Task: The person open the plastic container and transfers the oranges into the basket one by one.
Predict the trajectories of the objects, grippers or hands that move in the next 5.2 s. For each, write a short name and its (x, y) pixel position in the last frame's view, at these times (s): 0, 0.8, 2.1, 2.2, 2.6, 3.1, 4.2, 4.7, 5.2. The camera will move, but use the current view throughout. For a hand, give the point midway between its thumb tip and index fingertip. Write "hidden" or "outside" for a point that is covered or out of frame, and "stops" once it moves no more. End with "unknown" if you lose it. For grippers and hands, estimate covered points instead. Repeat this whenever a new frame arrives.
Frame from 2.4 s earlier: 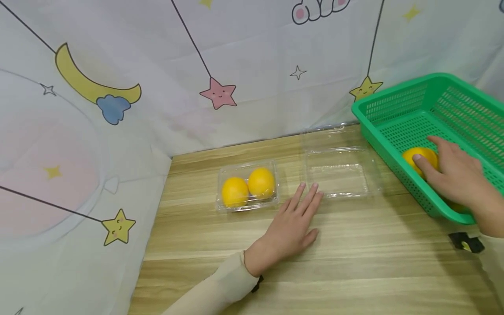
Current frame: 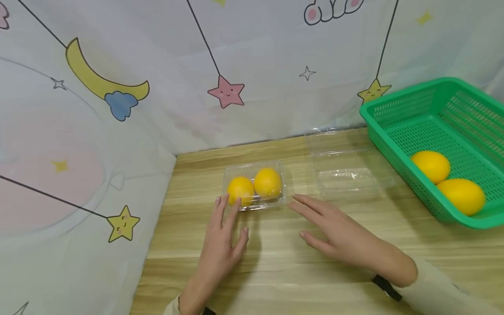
clear plastic clamshell container: (254, 186) (254, 185) (266, 188) (268, 189) (273, 191) stops
orange: (268, 183) (268, 183) (280, 185) (282, 187) (287, 189) stops
orange: (241, 191) (241, 191) (253, 193) (255, 195) stops
left hand: (240, 213) (241, 213) (256, 217) (258, 219) (263, 221) (265, 217) (288, 206) stops
right hand: (289, 216) (270, 213) (285, 217) (287, 219) (292, 221) (306, 218) (302, 208) stops

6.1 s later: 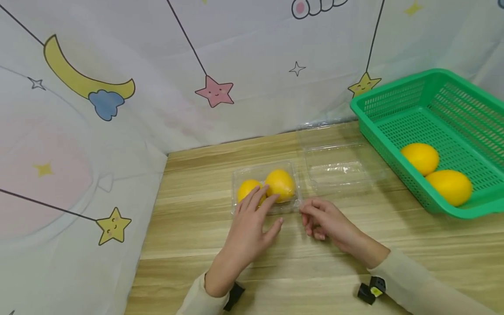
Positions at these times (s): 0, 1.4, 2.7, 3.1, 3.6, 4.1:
left hand: (275, 207) (232, 215) (236, 213) (235, 213) (236, 214) (234, 222)
right hand: (294, 212) (269, 213) (269, 215) (266, 222) (266, 220) (262, 215)

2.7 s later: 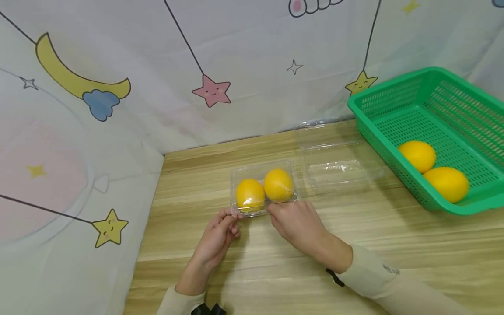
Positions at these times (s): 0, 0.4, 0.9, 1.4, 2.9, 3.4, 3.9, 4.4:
clear plastic clamshell container: (264, 188) (264, 184) (264, 177) stops
left hand: (234, 214) (234, 214) (235, 214) (233, 222) (250, 229) (251, 230) (252, 229) (254, 226)
right hand: (268, 215) (266, 222) (266, 220) (261, 214) (267, 185) stops

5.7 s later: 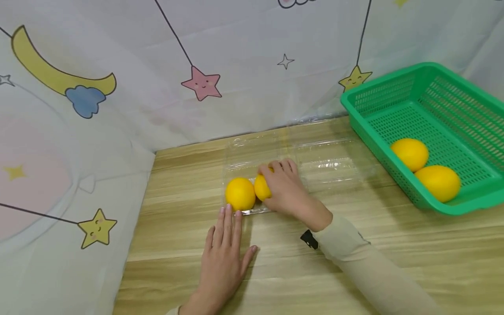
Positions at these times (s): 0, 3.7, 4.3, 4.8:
orange: (268, 185) (469, 167) stops
right hand: (257, 187) (462, 149) (461, 149) unknown

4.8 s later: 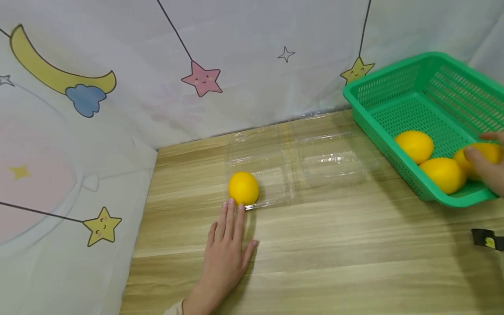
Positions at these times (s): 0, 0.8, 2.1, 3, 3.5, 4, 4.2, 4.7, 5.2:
orange: (243, 188) (243, 188) (244, 187) (244, 187) (243, 186) (243, 185) (244, 184) (250, 183) (255, 180)

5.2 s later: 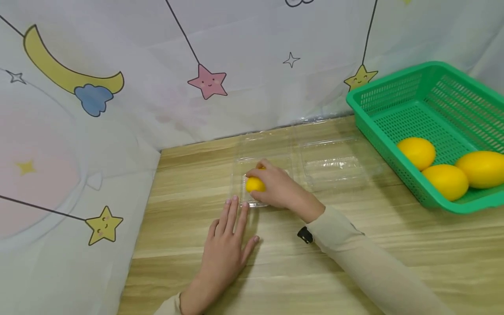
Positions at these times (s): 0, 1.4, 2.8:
orange: (258, 182) (457, 132) (453, 139)
right hand: (244, 183) (439, 126) (438, 129)

